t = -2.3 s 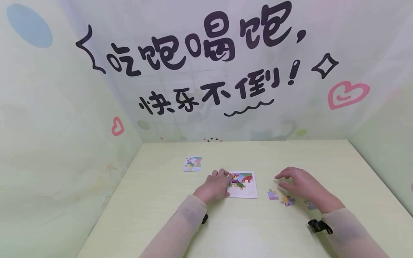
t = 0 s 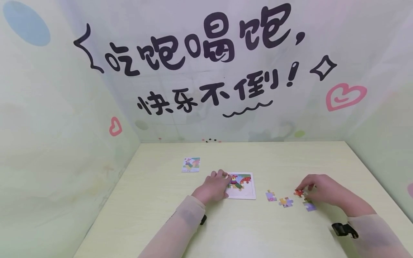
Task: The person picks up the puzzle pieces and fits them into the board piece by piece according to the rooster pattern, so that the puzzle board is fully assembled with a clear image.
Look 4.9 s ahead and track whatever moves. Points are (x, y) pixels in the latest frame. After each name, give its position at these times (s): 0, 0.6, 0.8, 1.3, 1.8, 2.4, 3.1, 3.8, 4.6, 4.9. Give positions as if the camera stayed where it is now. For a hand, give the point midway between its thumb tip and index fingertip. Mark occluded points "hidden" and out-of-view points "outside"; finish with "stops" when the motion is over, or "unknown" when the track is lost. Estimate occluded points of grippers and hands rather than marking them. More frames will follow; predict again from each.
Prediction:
red and orange puzzle piece: (299, 193) (298, 190) (297, 189) (289, 187) (281, 186) (272, 185) (264, 185) (256, 183) (250, 183) (248, 183)
right hand: (304, 196) (304, 195) (302, 194) (295, 192) (287, 192) (279, 191) (270, 191) (263, 188) (257, 188) (254, 188)

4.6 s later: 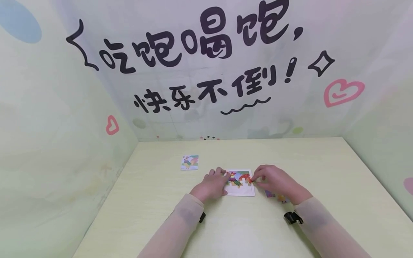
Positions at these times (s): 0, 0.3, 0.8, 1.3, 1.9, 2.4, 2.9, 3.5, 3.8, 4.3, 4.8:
right hand: (255, 185) (253, 185) (250, 186) (250, 186) (248, 185) (249, 185) (250, 185) (253, 185) (262, 185) (267, 187) (269, 193)

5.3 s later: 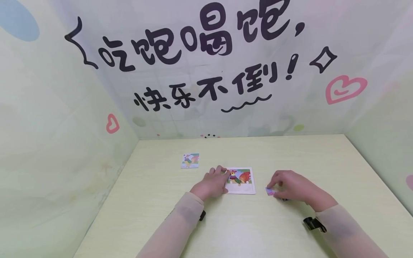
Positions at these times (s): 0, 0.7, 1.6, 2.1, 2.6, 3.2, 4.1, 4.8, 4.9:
pink and purple puzzle piece: (270, 191) (269, 191) (262, 187) (253, 186) (246, 186) (239, 187) (232, 187) stops
right hand: (272, 195) (273, 195) (266, 191) (258, 190) (250, 190) (243, 191) (236, 190) stops

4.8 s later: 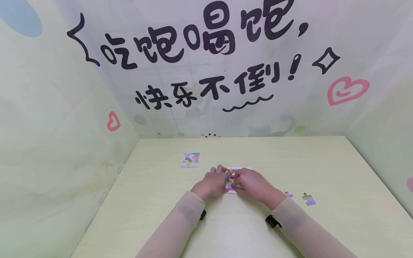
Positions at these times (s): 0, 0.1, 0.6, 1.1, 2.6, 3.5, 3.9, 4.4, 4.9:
right hand: (235, 190) (236, 190) (245, 190) (257, 191) (286, 192) (290, 199) (288, 198) (289, 196) (287, 199)

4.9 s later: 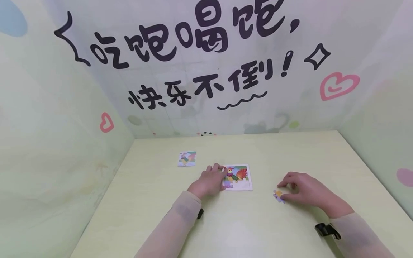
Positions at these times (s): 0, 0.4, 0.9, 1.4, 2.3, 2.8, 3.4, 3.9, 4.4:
yellow and lavender puzzle piece: (279, 196) (280, 195) (280, 193) (278, 191) (265, 187) (258, 184) (249, 183) (243, 183) (239, 183)
right hand: (282, 194) (280, 198) (280, 195) (280, 193) (267, 189) (260, 188) (252, 186) (246, 186) (242, 187)

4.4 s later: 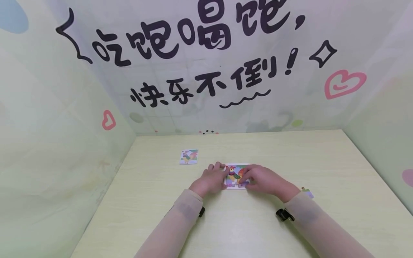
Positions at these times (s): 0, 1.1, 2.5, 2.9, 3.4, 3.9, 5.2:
right hand: (244, 187) (241, 186) (250, 183) (261, 178) (272, 177) (281, 177) (300, 187)

